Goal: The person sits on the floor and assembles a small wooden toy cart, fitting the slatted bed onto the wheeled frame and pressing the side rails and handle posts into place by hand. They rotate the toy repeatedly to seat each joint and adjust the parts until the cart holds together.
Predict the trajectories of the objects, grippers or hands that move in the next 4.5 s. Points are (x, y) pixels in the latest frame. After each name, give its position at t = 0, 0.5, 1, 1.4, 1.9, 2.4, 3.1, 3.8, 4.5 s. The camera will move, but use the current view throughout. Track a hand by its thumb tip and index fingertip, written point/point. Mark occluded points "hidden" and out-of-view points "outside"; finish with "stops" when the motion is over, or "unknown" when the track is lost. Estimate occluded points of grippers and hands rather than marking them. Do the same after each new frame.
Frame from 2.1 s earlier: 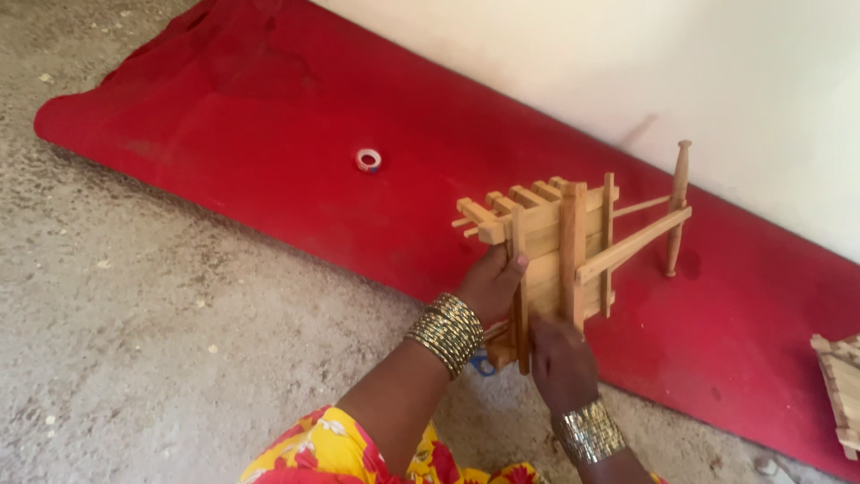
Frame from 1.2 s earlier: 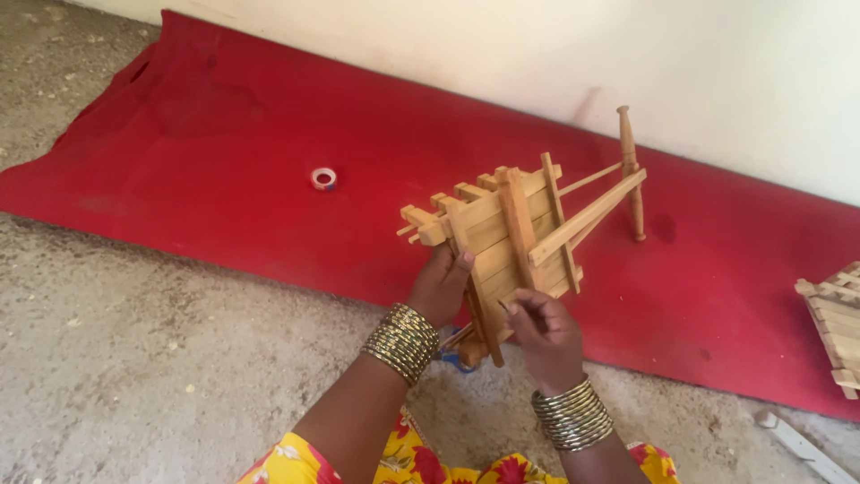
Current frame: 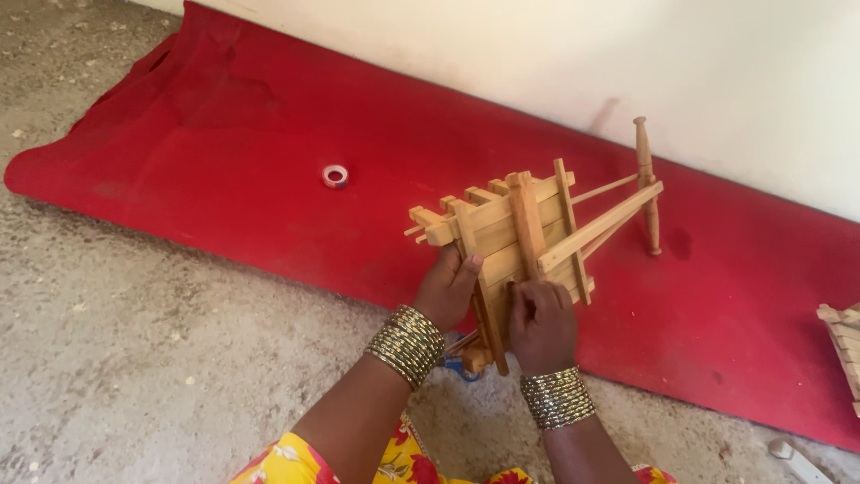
left hand: (477, 258)/(479, 255) (480, 257)/(481, 253) (482, 257)/(480, 252) (492, 260)/(488, 256) (499, 265)/(499, 258) (484, 265)/(487, 252) (493, 290)/(487, 266) (506, 301)/(498, 284) (515, 304)/(512, 283)
right hand: (519, 291)/(520, 282) (519, 298)/(512, 271) (523, 282)/(515, 260) (526, 303)/(515, 279) (523, 311)/(512, 291) (512, 338)/(509, 322) (541, 313)/(541, 300) (533, 294)/(532, 276) (541, 280)/(541, 259)

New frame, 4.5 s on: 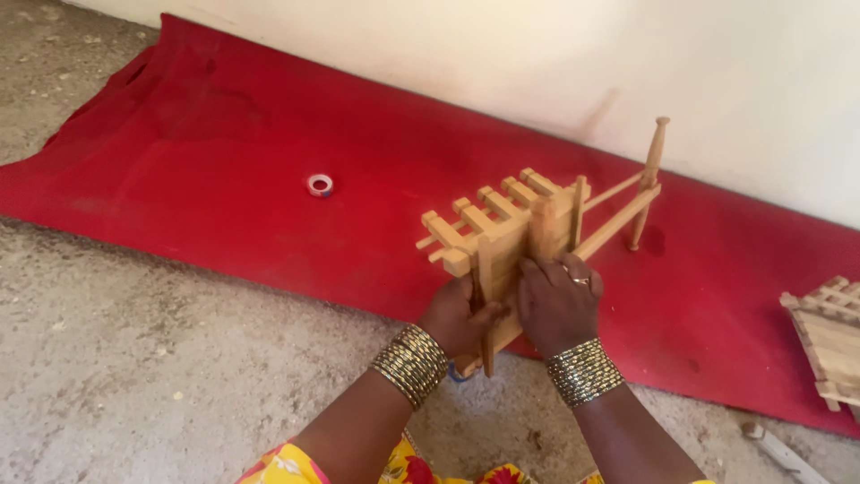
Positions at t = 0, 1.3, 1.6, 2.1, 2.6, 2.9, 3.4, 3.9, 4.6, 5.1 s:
wooden toy cart: (519, 255) (483, 264) (467, 270) (483, 267) (481, 267) (481, 268) (497, 269) (505, 268) (512, 272) (516, 282)
left hand: (501, 305)/(497, 285) (433, 268)/(441, 265) (384, 258)/(416, 250) (414, 285)/(414, 302) (412, 298)/(414, 286) (412, 295)/(416, 285) (438, 292)/(444, 286) (449, 291)/(454, 283) (457, 296)/(464, 290) (462, 310)/(469, 285)
right hand: (525, 281)/(524, 260) (527, 320)/(524, 315) (490, 311)/(485, 308) (522, 309)/(514, 303) (542, 300)/(544, 293) (497, 368)/(499, 360) (534, 326)/(543, 326) (578, 282)/(569, 261) (584, 273)/(571, 261) (601, 285)/(584, 277)

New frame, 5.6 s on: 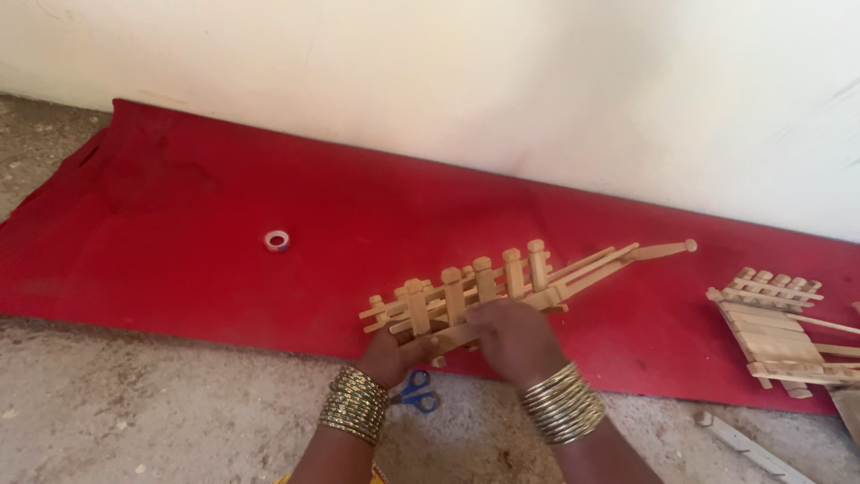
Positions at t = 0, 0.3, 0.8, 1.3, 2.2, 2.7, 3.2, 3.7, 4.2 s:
left hand: (433, 341)/(439, 322) (438, 340)/(441, 319) (442, 333)/(449, 322) (447, 333)/(453, 318) (456, 327)/(462, 314) (459, 325)/(466, 310) (462, 328)/(465, 314) (459, 329)/(462, 306) (457, 334)/(460, 317)
right hand: (477, 324)/(470, 316) (492, 323)/(497, 313) (455, 330)/(448, 330) (478, 321)/(469, 320) (459, 275)/(453, 273) (468, 307)/(460, 300) (471, 297)/(468, 297) (485, 306)/(480, 310) (485, 314)/(478, 311)

